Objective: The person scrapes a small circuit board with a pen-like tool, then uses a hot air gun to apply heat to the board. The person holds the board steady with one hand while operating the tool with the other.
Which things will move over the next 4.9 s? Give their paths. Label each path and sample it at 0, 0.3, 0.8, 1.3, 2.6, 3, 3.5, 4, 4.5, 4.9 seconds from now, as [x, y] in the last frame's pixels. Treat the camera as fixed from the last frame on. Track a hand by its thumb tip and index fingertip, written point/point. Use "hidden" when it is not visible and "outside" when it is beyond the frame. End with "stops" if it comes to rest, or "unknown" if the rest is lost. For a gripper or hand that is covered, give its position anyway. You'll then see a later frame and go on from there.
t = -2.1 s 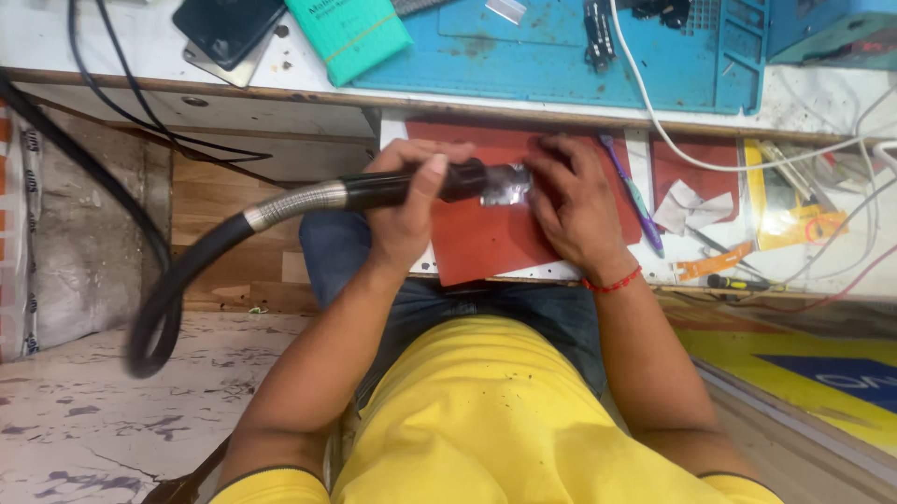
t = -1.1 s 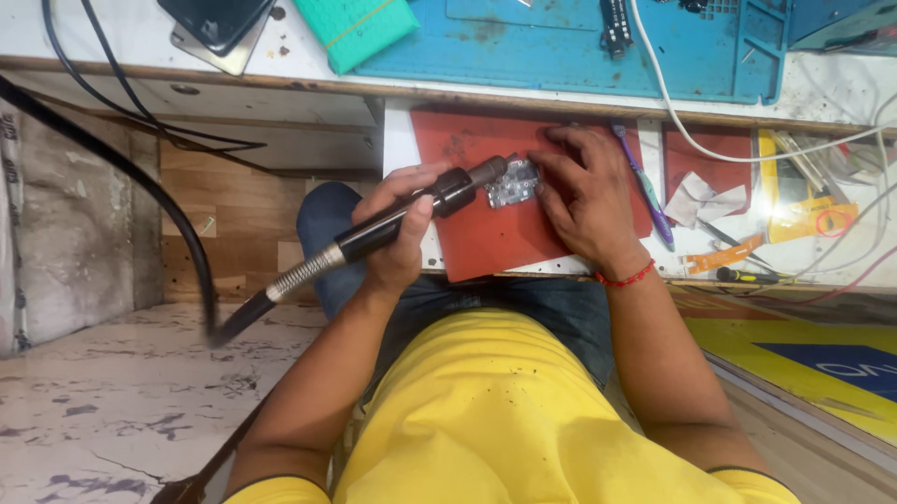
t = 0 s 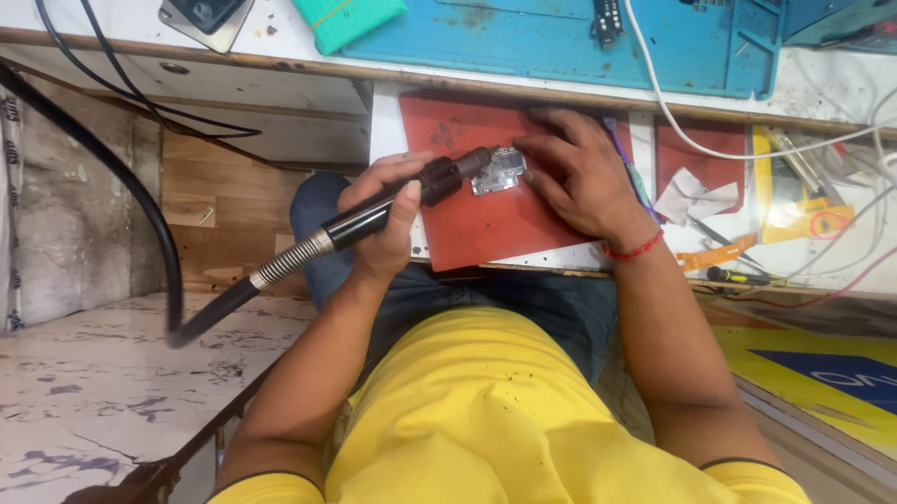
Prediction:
black hot air gun: [381, 213] [390, 226] [384, 218] [391, 220] [391, 208] [402, 215] [395, 212] [380, 203] stops
right hand: [527, 174]/[521, 139] [528, 170]/[521, 136] [528, 168]/[520, 136] [529, 169]/[520, 135] [527, 172]/[520, 135] [531, 173]/[523, 135] [531, 167]/[525, 132] [529, 165]/[507, 123] [531, 164]/[515, 124] [532, 163]/[519, 125]

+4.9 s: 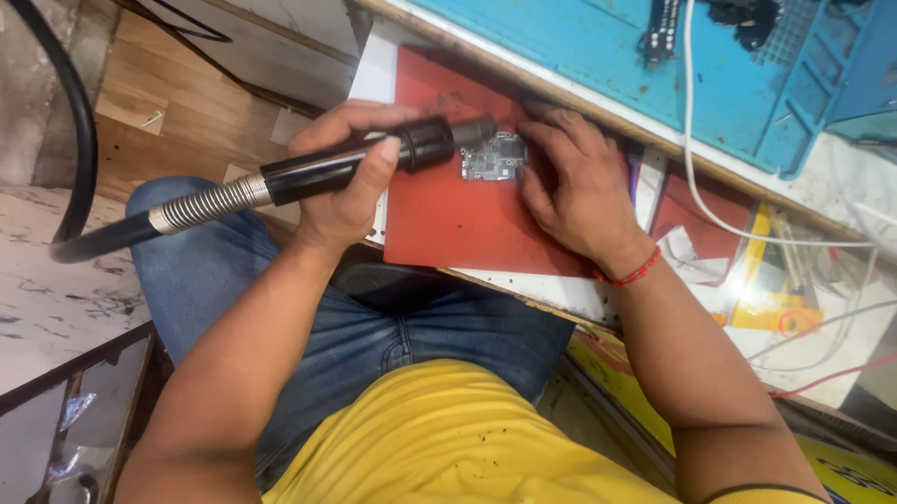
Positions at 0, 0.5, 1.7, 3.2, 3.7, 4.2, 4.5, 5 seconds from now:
black hot air gun: [336, 168] [345, 176] [336, 183] [333, 175] [334, 200] [337, 190] [332, 187] [347, 204]
left hand: [397, 147]/[404, 126] [404, 151]/[413, 129] [395, 162]/[399, 140] [395, 168]/[402, 151] [388, 174]/[391, 149] [398, 175]/[399, 144] [402, 180]/[402, 154] [408, 191]/[408, 163]
right hand: [527, 170]/[525, 121] [525, 170]/[524, 120] [526, 167]/[520, 123] [530, 175]/[523, 133] stops

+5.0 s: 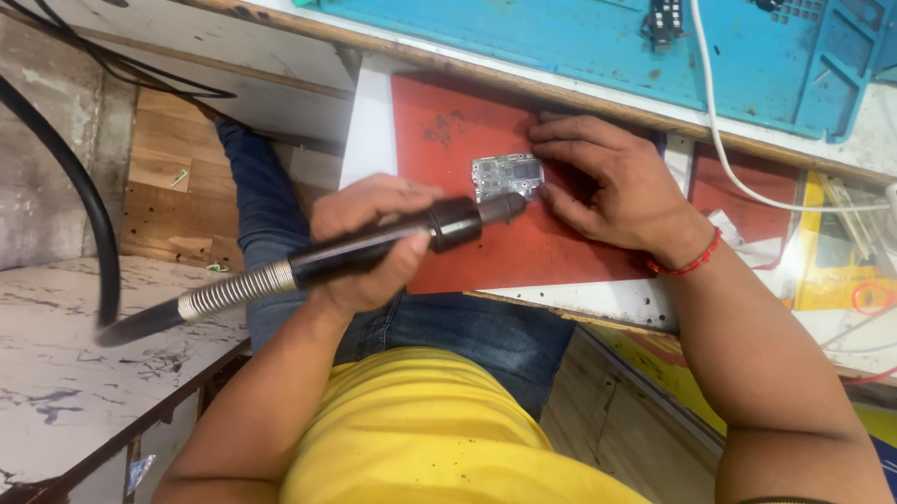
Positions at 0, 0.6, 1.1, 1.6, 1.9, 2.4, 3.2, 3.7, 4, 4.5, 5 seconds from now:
black hot air gun: [363, 251] [339, 232] [342, 240] [351, 248] [350, 240] [342, 243] [345, 236] [350, 248] [348, 249] [335, 240] [357, 244]
left hand: [423, 229]/[420, 200] [408, 215]/[400, 189] [409, 224]/[408, 193] [408, 221]/[406, 193] [406, 208]/[400, 181] [407, 210]/[400, 181] [414, 225]/[415, 189] [412, 223]/[411, 193] [409, 216]/[406, 191] [407, 216]/[406, 185] [425, 222]/[418, 186]

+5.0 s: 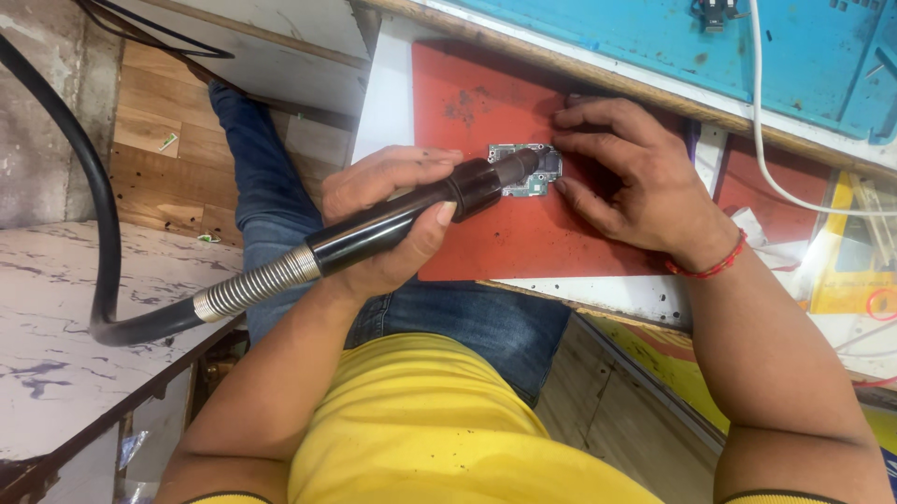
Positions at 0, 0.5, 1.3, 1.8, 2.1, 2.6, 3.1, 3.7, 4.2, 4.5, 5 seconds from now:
black hot air gun: [376, 231] [365, 234] [356, 230] [354, 221] [369, 233] [374, 240] [353, 221] [360, 232] [346, 217] [354, 218] [373, 231]
left hand: [450, 209]/[443, 169] [446, 212]/[440, 178] [431, 202]/[430, 169] [429, 200]/[429, 173] [434, 210]/[435, 174] [438, 205]/[438, 173] [420, 193]/[421, 161] [422, 202]/[421, 173] [418, 190]/[419, 160] [432, 202]/[431, 167] [439, 205]/[437, 170]

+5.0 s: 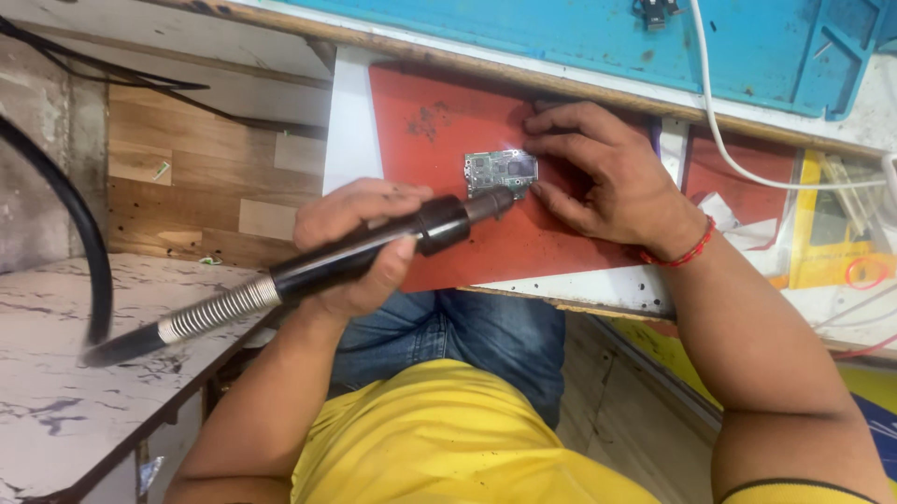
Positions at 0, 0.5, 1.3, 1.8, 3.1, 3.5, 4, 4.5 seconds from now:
black hot air gun: [345, 260] [341, 260] [337, 250] [355, 250] [331, 241] [341, 246] [337, 252] [324, 257]
left hand: [405, 230]/[403, 196] [400, 225]/[396, 199] [407, 228]/[406, 193] [412, 226]/[409, 194] [394, 210]/[395, 178] [405, 223]/[406, 190] [394, 224]/[394, 193] [382, 225]/[381, 196]
right hand: [542, 189]/[532, 147] [541, 193]/[522, 149] [539, 186]/[528, 147] [542, 189]/[530, 146] [565, 242]/[582, 238] [560, 336]/[575, 326] [546, 202]/[555, 148] [538, 200]/[528, 155]

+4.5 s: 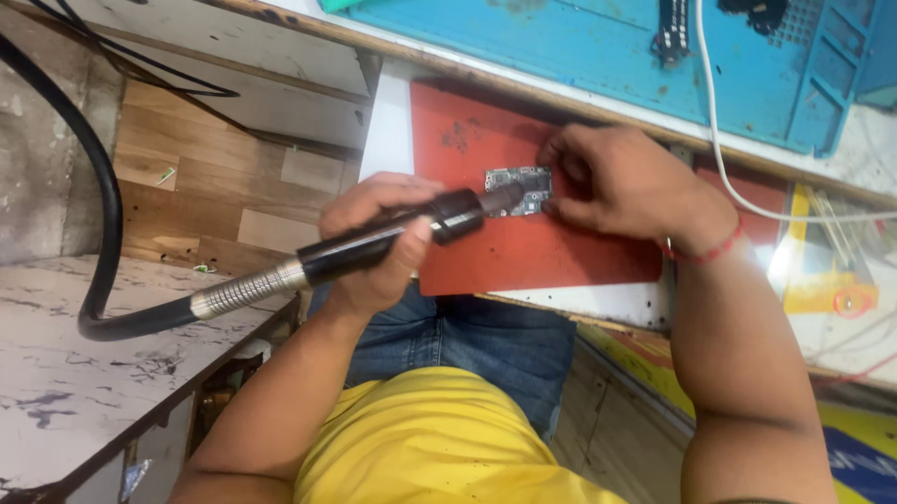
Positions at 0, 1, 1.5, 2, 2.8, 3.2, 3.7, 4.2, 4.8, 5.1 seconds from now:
black hot air gun: [364, 245] [362, 229] [381, 240] [384, 251] [373, 237] [373, 244] [384, 250] [384, 257] [385, 257] [375, 242]
left hand: [423, 217]/[421, 191] [430, 206]/[425, 183] [442, 219]/[438, 192] [444, 226]/[439, 198] [443, 223]/[436, 197] [441, 225]/[438, 199] [453, 230]/[446, 204] [453, 238]/[449, 211] [452, 237]/[448, 211] [443, 219]/[436, 194]
right hand: [558, 208]/[551, 166] [561, 194]/[549, 156] [564, 203]/[551, 165] [561, 199]/[555, 156] [569, 195]/[569, 161] [566, 194]/[566, 158] stops

